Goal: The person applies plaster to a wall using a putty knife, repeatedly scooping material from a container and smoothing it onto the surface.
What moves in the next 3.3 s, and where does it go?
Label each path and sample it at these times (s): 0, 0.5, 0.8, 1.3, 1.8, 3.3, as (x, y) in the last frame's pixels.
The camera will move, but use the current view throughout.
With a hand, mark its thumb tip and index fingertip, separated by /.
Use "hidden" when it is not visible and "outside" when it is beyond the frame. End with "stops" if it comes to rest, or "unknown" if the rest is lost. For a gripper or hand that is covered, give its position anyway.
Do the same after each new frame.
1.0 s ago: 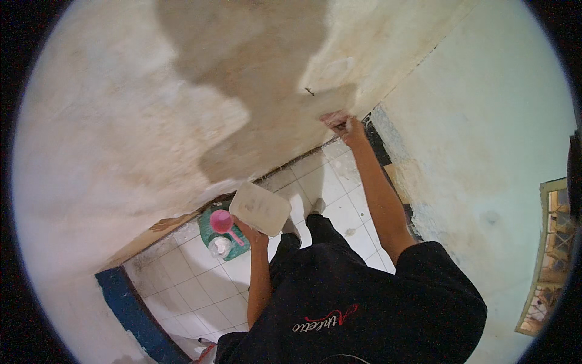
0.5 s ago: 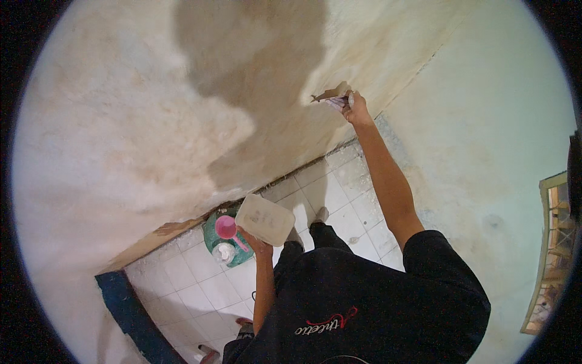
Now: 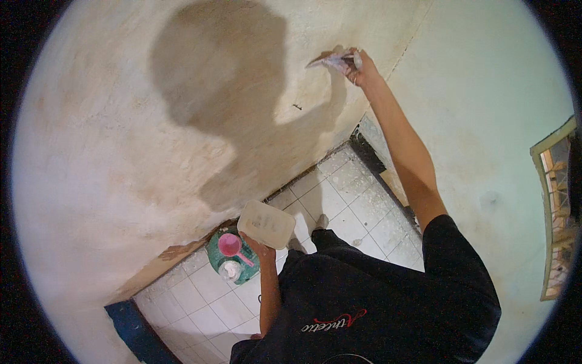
pink plaster-covered hand tool: (335, 61) (349, 108) (323, 128) (343, 74) (357, 66) (347, 5)
translucent rectangular plastic container: (266, 225) (258, 233) (254, 238) (261, 228) (262, 233) (265, 229)
left hand: (239, 231)/(249, 215) (235, 242)/(238, 226) (230, 248)/(234, 231) (235, 238)/(244, 221) (237, 240)/(244, 224) (239, 232)/(251, 216)
right hand: (351, 50)/(340, 53) (358, 104)/(349, 104) (335, 119)/(325, 124) (358, 59)/(347, 63) (377, 65)/(362, 64) outside

